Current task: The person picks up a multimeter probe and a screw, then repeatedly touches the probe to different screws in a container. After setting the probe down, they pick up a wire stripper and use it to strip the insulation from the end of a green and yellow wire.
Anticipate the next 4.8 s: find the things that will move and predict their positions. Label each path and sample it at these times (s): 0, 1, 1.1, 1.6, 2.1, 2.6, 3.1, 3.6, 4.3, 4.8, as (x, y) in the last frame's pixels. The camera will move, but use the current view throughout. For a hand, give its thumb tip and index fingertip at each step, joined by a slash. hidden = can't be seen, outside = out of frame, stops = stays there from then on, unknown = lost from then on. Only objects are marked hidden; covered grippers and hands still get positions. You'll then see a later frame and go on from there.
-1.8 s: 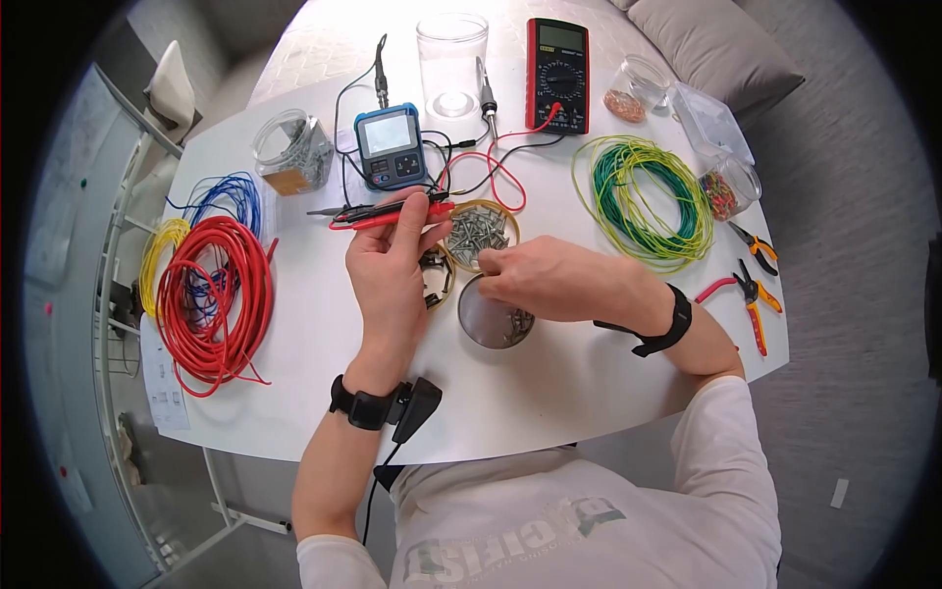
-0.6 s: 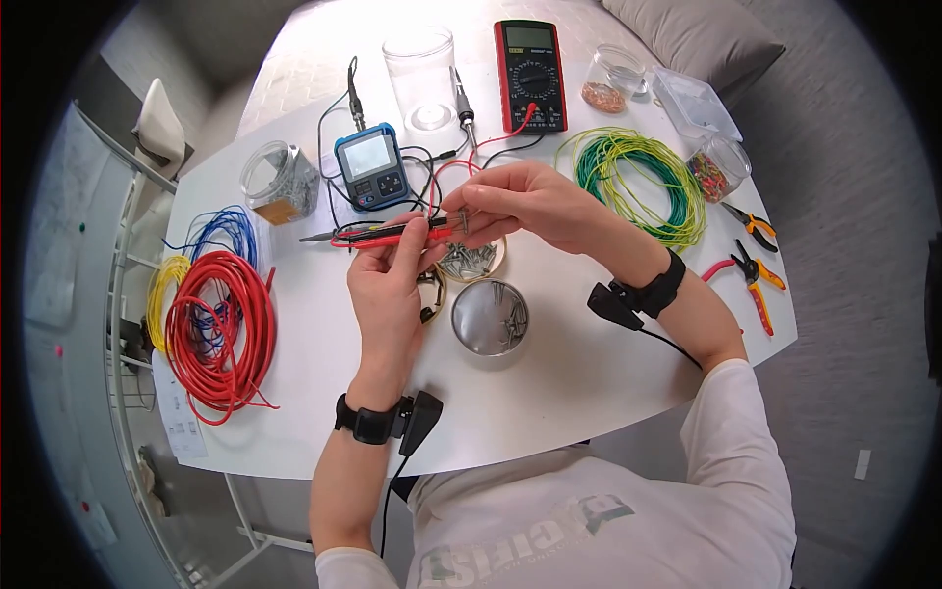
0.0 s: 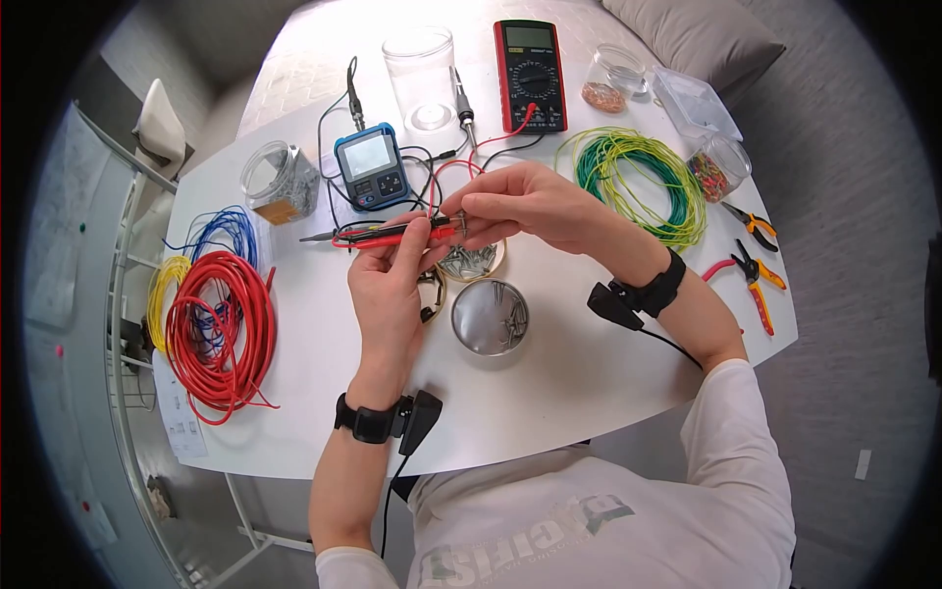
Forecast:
red and black test probes: (386, 236) (369, 237) (369, 237) (366, 237) (374, 235) (373, 236) (369, 234) (369, 237) (363, 237) (360, 238)
left hand: (417, 221)/(425, 214) (392, 218)/(400, 209) (392, 218)/(400, 209) (389, 216)/(399, 208) (406, 220)/(414, 210) (404, 220)/(412, 209) (403, 219)/(411, 210) (395, 219)/(404, 211) (390, 218)/(398, 209) (382, 217)/(394, 208)
right hand: (467, 201)/(445, 209) (502, 295)/(499, 287) (504, 294)/(500, 287) (489, 298)/(480, 296) (471, 228)/(440, 210) (473, 227)/(442, 215) (464, 228)/(433, 207) (469, 221)/(439, 200) (494, 321)/(492, 308) (485, 285)/(455, 283)

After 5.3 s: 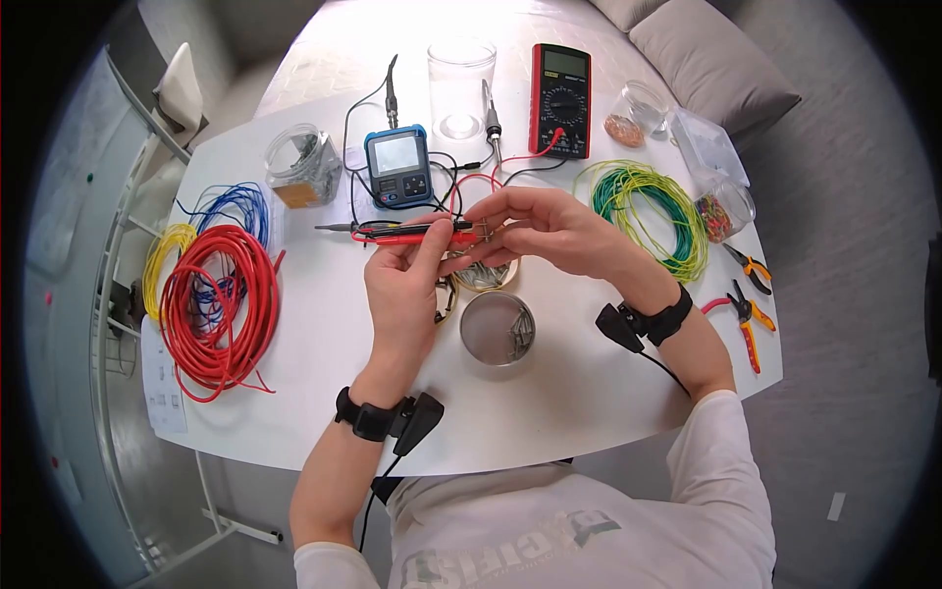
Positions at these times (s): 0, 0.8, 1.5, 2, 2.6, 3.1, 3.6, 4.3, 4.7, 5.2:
left hand: (440, 223)/(447, 217) (439, 223)/(445, 215) (421, 217)/(428, 209) (423, 218)/(429, 210) (440, 224)/(445, 216) (441, 223)/(446, 216) (427, 219)/(433, 211) stops
right hand: (504, 235)/(470, 218) (503, 236)/(470, 217) (519, 323)/(522, 319) (523, 318)/(519, 305) (503, 230)/(472, 220) (506, 234)/(469, 221) (509, 233)/(478, 220) (515, 317)/(514, 308) (514, 287)/(503, 287) (503, 325)/(502, 324)

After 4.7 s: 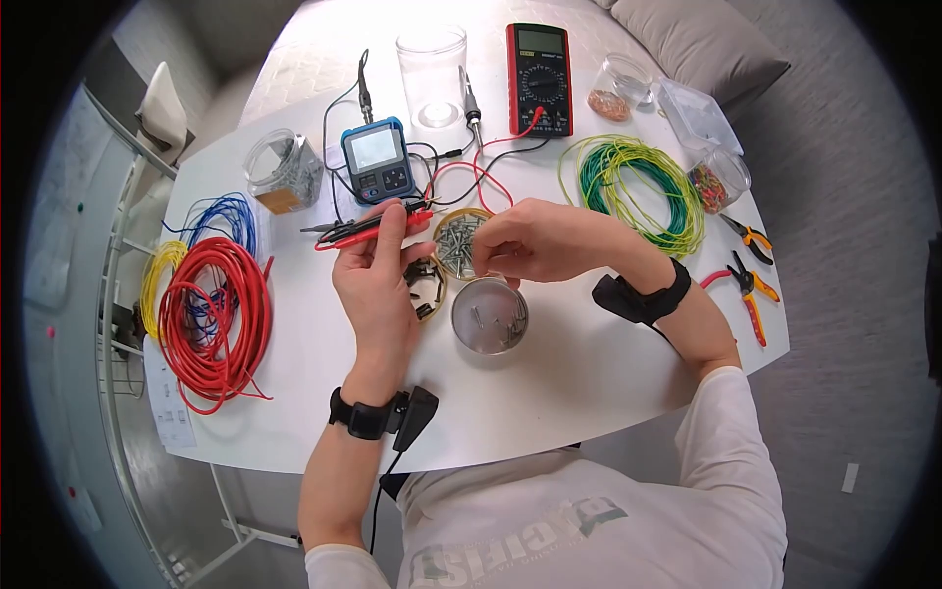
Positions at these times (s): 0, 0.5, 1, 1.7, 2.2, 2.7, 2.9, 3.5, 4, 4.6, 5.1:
red and black test probes: (369, 228) (371, 229) (377, 228) (388, 227) (398, 226) (394, 226) (393, 226) (377, 228) (373, 227) (382, 226) (392, 227)
left hand: (393, 208)/(401, 201) (396, 209)/(405, 203) (399, 210)/(409, 202) (412, 214)/(419, 204) (424, 217)/(431, 208) (425, 218)/(429, 208) (421, 217)/(426, 208) (397, 213)/(402, 203) (395, 211)/(400, 204) (407, 211)/(414, 203) (423, 216)/(429, 208)
right hand: (499, 274)/(488, 274) (492, 313)/(491, 312) (486, 218)/(453, 217) (480, 214)/(456, 206) (491, 229)/(448, 218) (496, 230)/(447, 217) (498, 227)/(450, 215) (507, 327)/(512, 305) (500, 311)/(507, 303) (483, 219)/(458, 213) (488, 221)/(447, 206)

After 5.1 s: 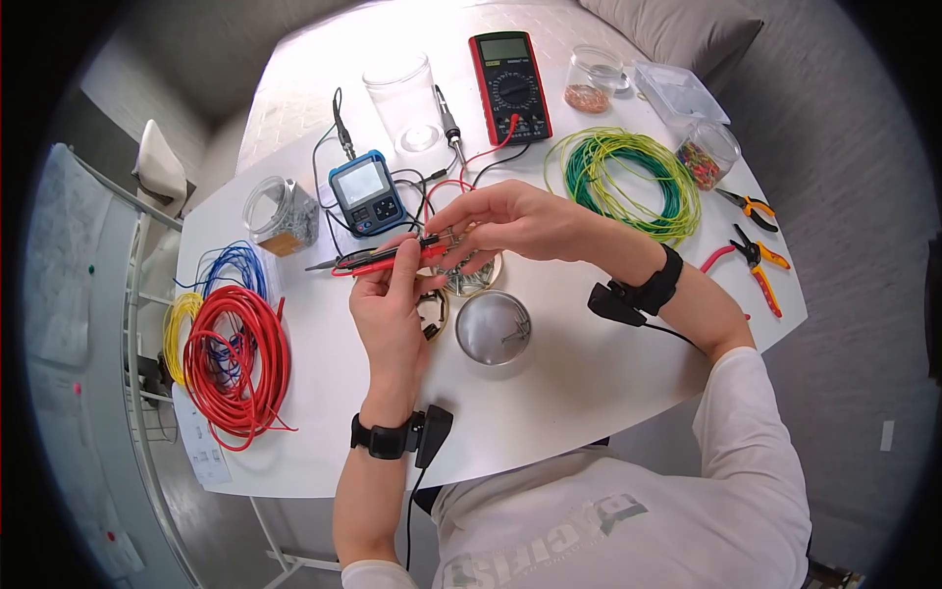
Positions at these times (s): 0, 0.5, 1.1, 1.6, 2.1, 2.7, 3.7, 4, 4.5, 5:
red and black test probes: (383, 258) (381, 258) (367, 260) (371, 261) (363, 260) (383, 257) (375, 259) (371, 259) (369, 260) (381, 257)
left hand: (408, 243)/(415, 234) (406, 244)/(413, 235) (383, 244)/(388, 233) (387, 243)/(391, 233) (378, 244)/(382, 234) (408, 245)/(414, 235) (396, 244)/(403, 235) (388, 244)/(396, 235) (388, 245)/(394, 234) (402, 245)/(410, 235)
right hand: (471, 239)/(431, 231) (474, 242)/(428, 230) (480, 264)/(467, 254) (514, 337)/(517, 324) (478, 271)/(462, 273) (465, 237)/(436, 240) (463, 225)/(443, 225) (486, 298)/(481, 290) (485, 313)/(484, 318) (469, 233)/(436, 229)

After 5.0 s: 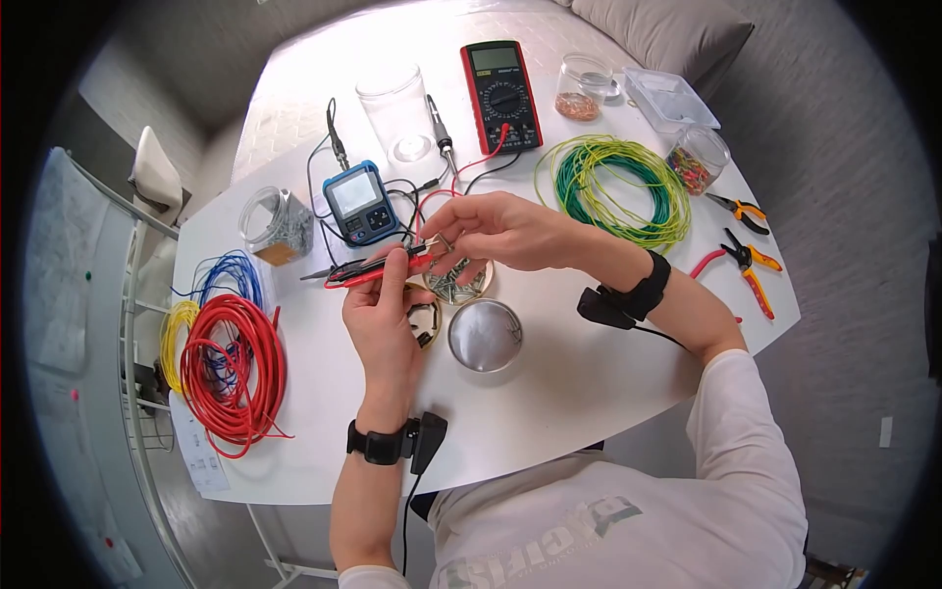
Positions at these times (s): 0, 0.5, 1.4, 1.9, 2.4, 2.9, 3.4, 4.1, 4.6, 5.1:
left hand: (394, 255)/(403, 245) (397, 254)/(405, 246) (379, 254)/(385, 243) (384, 255)/(390, 244) (384, 253)/(391, 244) (374, 253)/(383, 244) (389, 254)/(395, 244) (396, 254)/(402, 245) (382, 252)/(388, 245) (388, 252)/(394, 245)
right hand: (459, 243)/(427, 239) (465, 251)/(425, 243) (488, 301)/(488, 289) (512, 338)/(514, 318) (506, 335)/(502, 337) (482, 322)/(477, 328) (451, 246)/(427, 245) (450, 247)/(420, 240) (483, 265)/(475, 263) (503, 321)/(509, 315)

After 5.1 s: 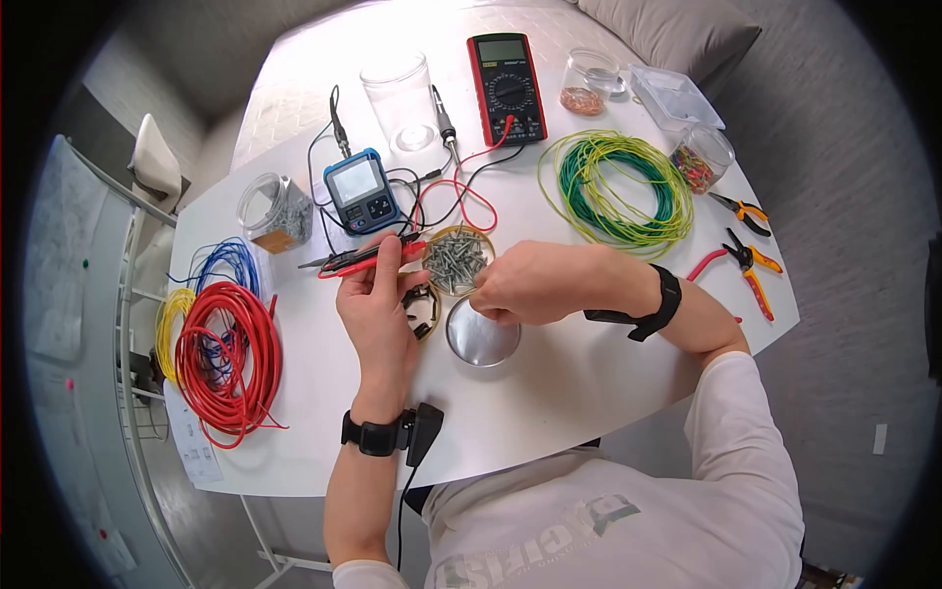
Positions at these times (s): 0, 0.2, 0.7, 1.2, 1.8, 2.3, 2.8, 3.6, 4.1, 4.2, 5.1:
red and black test probes: (368, 258) (368, 257) (367, 257) (367, 258) (356, 258) (377, 255) (373, 256) (379, 257) (379, 257) (379, 257) (340, 250)
silver screw: hidden hidden hidden (468, 332) (464, 280) (460, 230) (447, 236) (447, 239) (446, 240) (446, 240) hidden
right hand: (503, 313)/(510, 307) (485, 315)/(484, 305) (477, 320)/(474, 306) (479, 323)/(478, 309) (471, 274)/(446, 272) (462, 228)/(435, 223) (458, 218)/(439, 217) (466, 240)/(426, 236) (471, 242)/(426, 236) (471, 242)/(425, 236) (476, 203)/(467, 202)

